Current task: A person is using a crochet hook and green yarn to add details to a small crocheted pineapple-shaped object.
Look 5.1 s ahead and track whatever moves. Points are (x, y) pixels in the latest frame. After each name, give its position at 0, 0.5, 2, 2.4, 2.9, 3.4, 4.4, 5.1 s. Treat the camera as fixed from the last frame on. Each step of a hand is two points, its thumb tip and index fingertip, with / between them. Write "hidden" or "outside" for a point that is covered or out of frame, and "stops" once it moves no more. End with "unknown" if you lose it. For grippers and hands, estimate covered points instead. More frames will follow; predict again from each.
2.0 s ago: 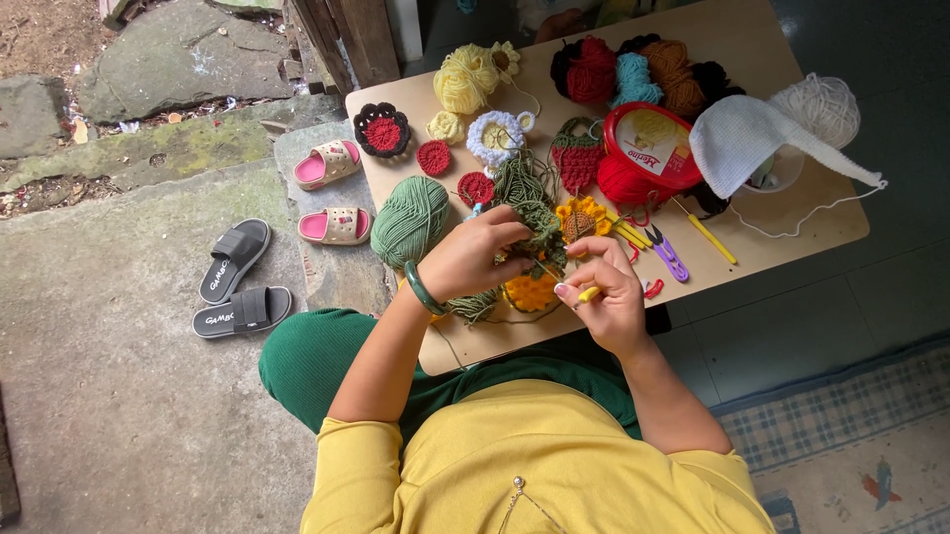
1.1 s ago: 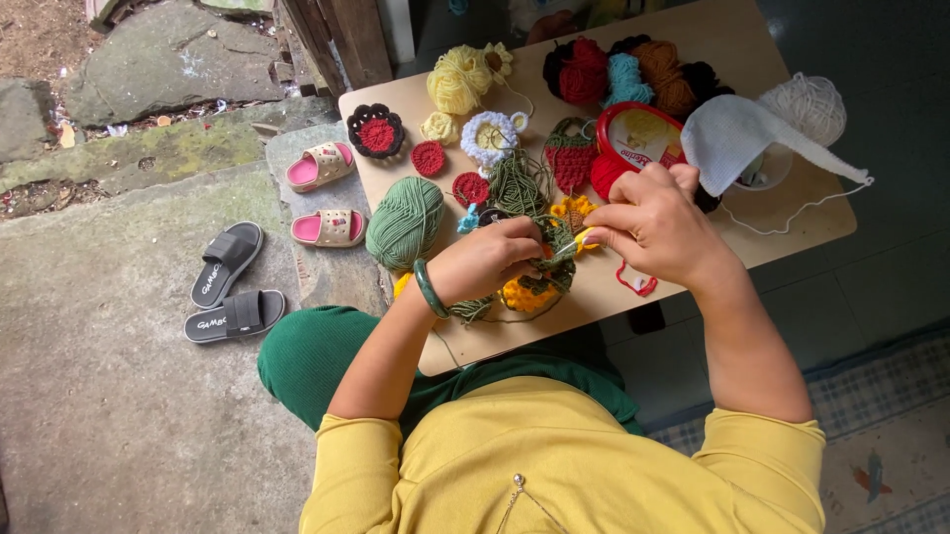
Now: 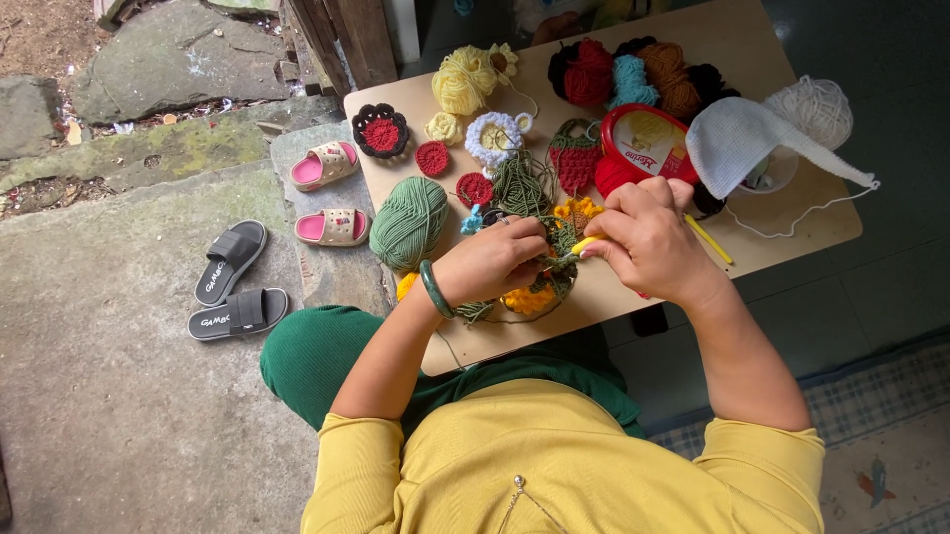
yellow-handled crochet hook: (585, 246) (612, 208) (567, 260) (571, 255) (578, 259) (581, 256) (606, 251) (577, 259)
crocheted pineapple with green top: (534, 282) (534, 273) (521, 277) (522, 280) (522, 286) (525, 281) (535, 229) (534, 230)
left hand: (540, 270)/(541, 257) (538, 272)/(537, 255) (517, 258)/(512, 243) (520, 265)/(513, 249) (522, 278)/(528, 262) (524, 272)/(525, 257) (520, 227)/(518, 217) (520, 247)/(524, 234)
right hand: (581, 248)/(592, 232) (620, 212)/(634, 205) (573, 269)/(573, 257) (584, 260)/(585, 249) (591, 250)/(594, 253) (591, 251)/(590, 249) (568, 241)/(576, 221) (552, 241)/(557, 244)

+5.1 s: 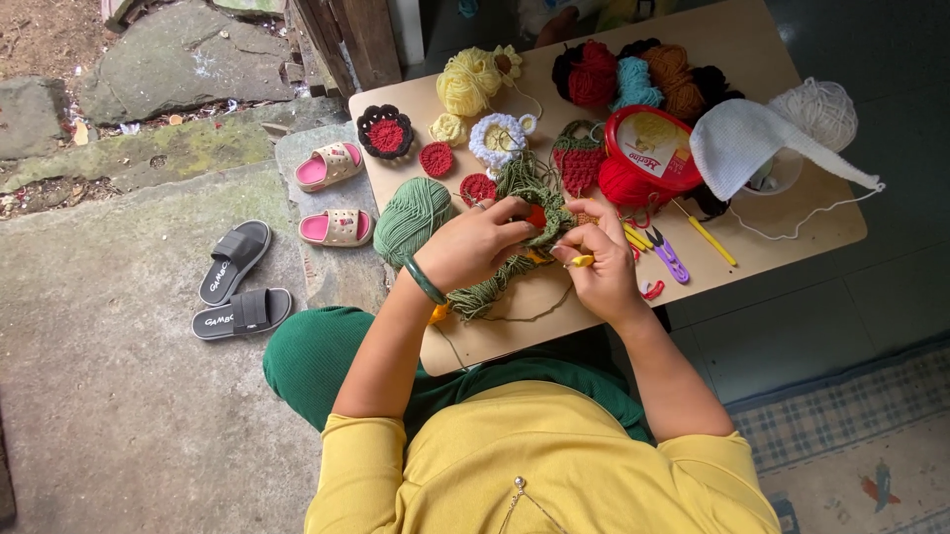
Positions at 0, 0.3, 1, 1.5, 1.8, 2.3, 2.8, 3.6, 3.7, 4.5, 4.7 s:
yellow-handled crochet hook: (580, 261) (586, 265) (633, 289) (635, 265) (663, 261) (673, 290) (673, 246) (668, 212) (658, 211) (614, 209) (605, 214)
crocheted pineapple with green top: (537, 231) (542, 235) (540, 199) (530, 214) (528, 244) (520, 269) (558, 256) (545, 275) stops
left hand: (524, 248)/(527, 235) (521, 257)/(531, 245) (517, 227)/(523, 223) (511, 237)/(517, 228) (515, 254)/(504, 248) (508, 268)/(502, 267) (532, 246)/(533, 238) (542, 221)/(546, 222) stops
right hand: (555, 243)/(561, 246) (560, 253)/(565, 254) (586, 288)/(588, 292) (580, 275)/(571, 280) (610, 265)/(603, 280) (617, 266)/(616, 265) (636, 210)/(628, 212) (609, 189)/(592, 170) (597, 199)/(583, 182) (558, 208)/(557, 204) (560, 204)/(559, 204)

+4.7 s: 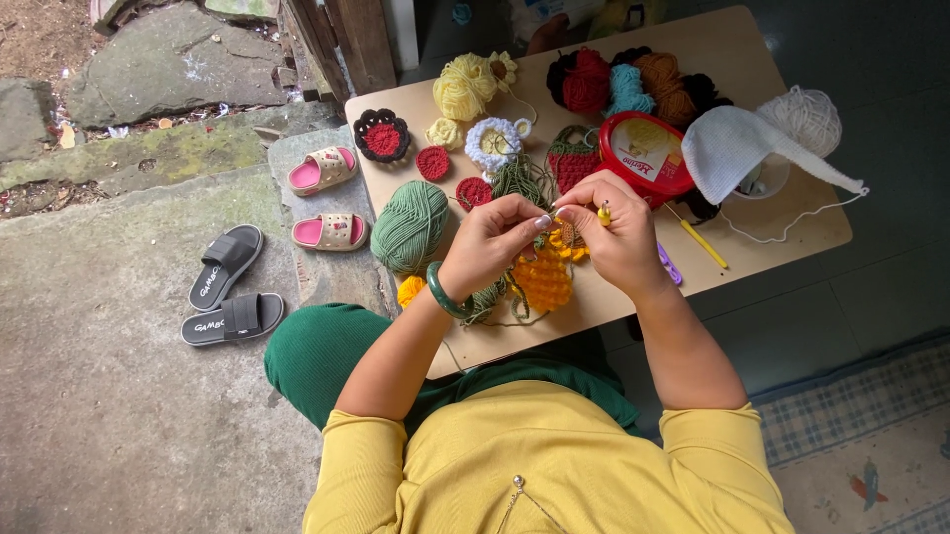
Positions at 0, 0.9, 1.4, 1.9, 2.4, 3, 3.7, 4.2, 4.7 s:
yellow-handled crochet hook: (604, 215) (589, 215) (594, 210) (623, 206) (615, 222) (606, 221) (619, 221) stops
left hand: (543, 221)/(550, 218) (544, 219)/(550, 211) (542, 218)/(549, 214) (542, 219)/(547, 223) (549, 218)/(555, 217) (551, 221)/(557, 221) (558, 222)/(566, 217) (556, 225)/(563, 219) (561, 230)/(571, 219)
right hand: (560, 205)/(558, 205) (548, 199)/(547, 204) (554, 195)/(553, 201) (577, 194)/(578, 198) (559, 211)/(559, 211) (563, 200)/(575, 243) stops

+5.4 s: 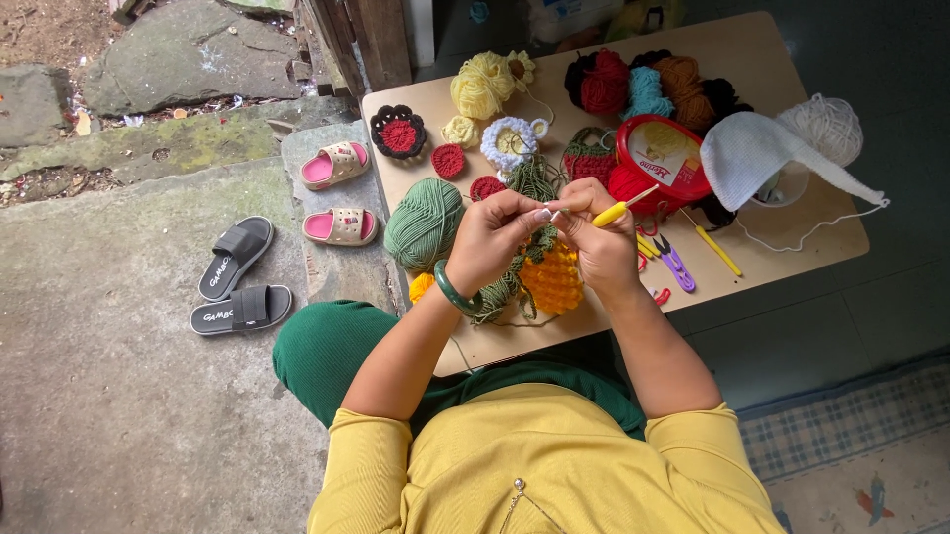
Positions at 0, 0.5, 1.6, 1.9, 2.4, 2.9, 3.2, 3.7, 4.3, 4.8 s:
yellow-handled crochet hook: (616, 211) (618, 213) (590, 212) (595, 206) (607, 216) (602, 221) (597, 225) (601, 219) (601, 204) (582, 212)
left hand: (546, 212)/(548, 207) (531, 199)/(533, 191) (541, 244)/(539, 237) (543, 235)/(543, 235) (538, 218)/(542, 216) (539, 204)/(544, 212) (548, 218)/(544, 212) (552, 223)/(550, 185) (540, 222)/(552, 214) (534, 234)/(540, 226)
right hand: (552, 210)/(550, 205) (556, 201)/(551, 187) (536, 234)/(543, 207) (545, 231)/(544, 211) (549, 208)/(545, 201) (558, 196)/(553, 200) (555, 200)/(552, 202) (558, 196)/(555, 206) (549, 202)/(544, 211) (542, 208)/(538, 218)

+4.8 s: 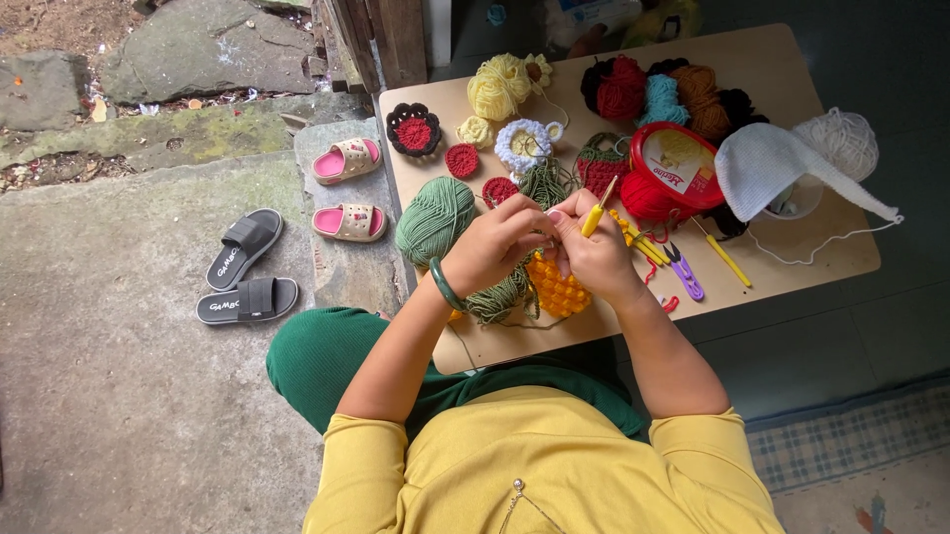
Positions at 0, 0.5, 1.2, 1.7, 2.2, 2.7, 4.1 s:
yellow-handled crochet hook: (595, 217) (596, 224) (590, 228) (596, 226) (594, 243) (604, 210) (580, 252)
left hand: (547, 237)/(553, 229) (540, 236)/(538, 231) (538, 231)/(535, 221) (542, 229)/(543, 230) (538, 224)/(541, 229) (533, 226)/(544, 215) (537, 196)/(538, 205)
right hand: (556, 210)/(550, 220) (559, 209)/(554, 216) (549, 209)/(544, 214) (554, 208)/(548, 214) (541, 236)/(540, 236) (557, 222)/(539, 210) (554, 220)/(557, 222)

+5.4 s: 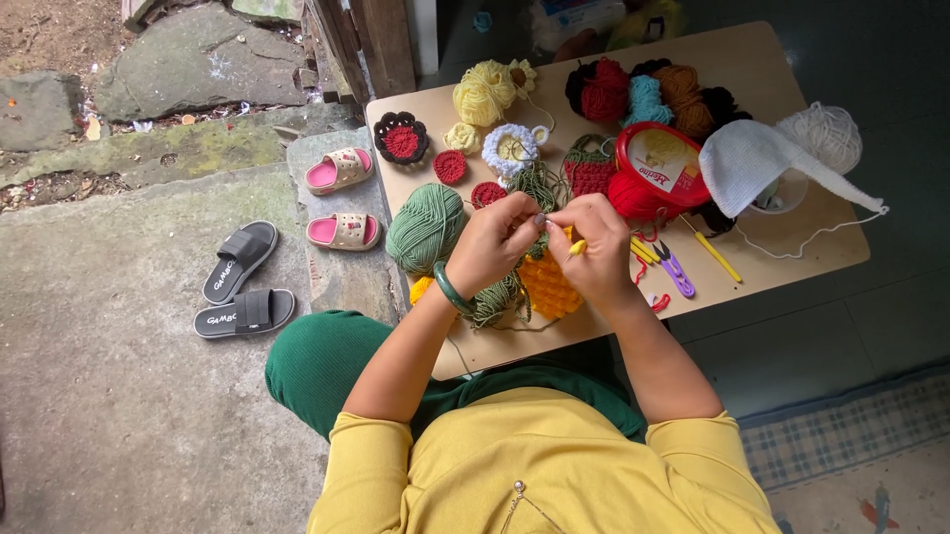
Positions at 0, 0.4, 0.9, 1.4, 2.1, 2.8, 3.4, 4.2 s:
yellow-handled crochet hook: (577, 248) (571, 279) (574, 266) (568, 269) (598, 235) (594, 223) (606, 227) (607, 265)
left hand: (538, 220)/(540, 220) (536, 234)/(537, 231) (540, 252)/(537, 253) (528, 229)/(533, 234) (528, 221)/(533, 225) (528, 220)/(535, 230) (536, 231)/(539, 238) (554, 243)/(550, 250)
right hand: (548, 222)/(545, 216) (554, 237)/(547, 236) (554, 235)/(551, 236) (547, 228)/(539, 221) (569, 211)/(559, 213) (566, 205)/(557, 207) (565, 213)/(557, 213) (558, 248)/(555, 245)

